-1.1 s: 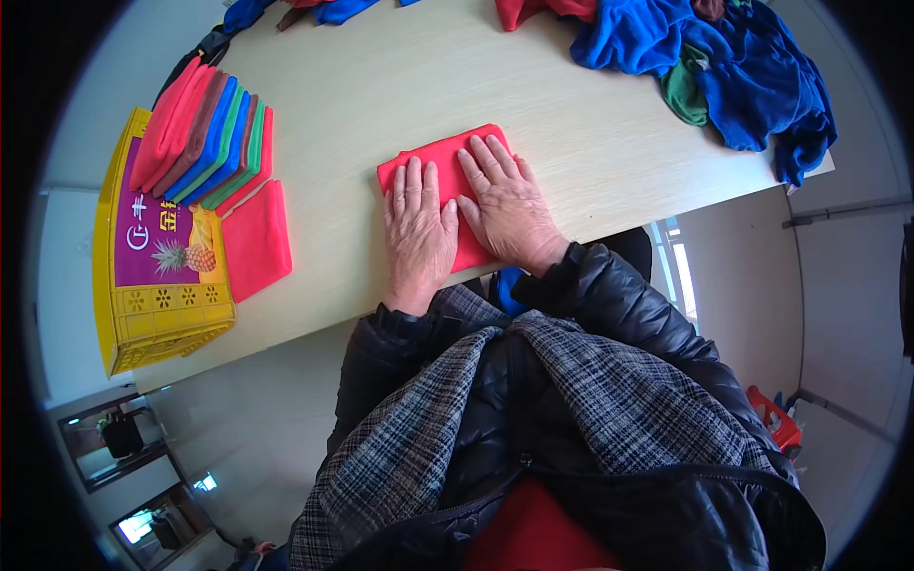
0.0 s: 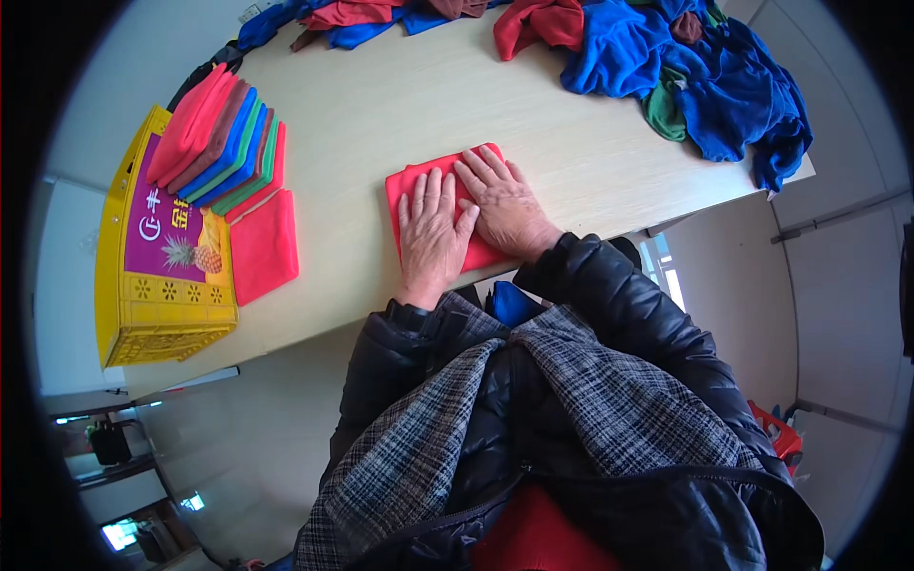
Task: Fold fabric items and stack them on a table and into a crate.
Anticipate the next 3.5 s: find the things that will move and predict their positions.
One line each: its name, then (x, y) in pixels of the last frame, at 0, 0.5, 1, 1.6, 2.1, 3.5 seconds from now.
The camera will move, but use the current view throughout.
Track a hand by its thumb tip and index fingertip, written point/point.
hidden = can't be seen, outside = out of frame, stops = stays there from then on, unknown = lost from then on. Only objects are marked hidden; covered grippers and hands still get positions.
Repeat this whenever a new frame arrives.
folded red cloth: (454, 214) (454, 214) (454, 214) (454, 214) (336, 292) (214, 303)
left hand: (474, 208)/(446, 173) (469, 207)/(433, 170) (459, 218)/(422, 183) (436, 302)/(450, 288) (285, 323)/(288, 299) (163, 391)/(169, 389)
right hand: (463, 201)/(459, 158) (465, 200)/(468, 158) (494, 198)/(506, 153) (460, 208)/(463, 168) (495, 239)/(491, 201) (494, 231)/(482, 201)

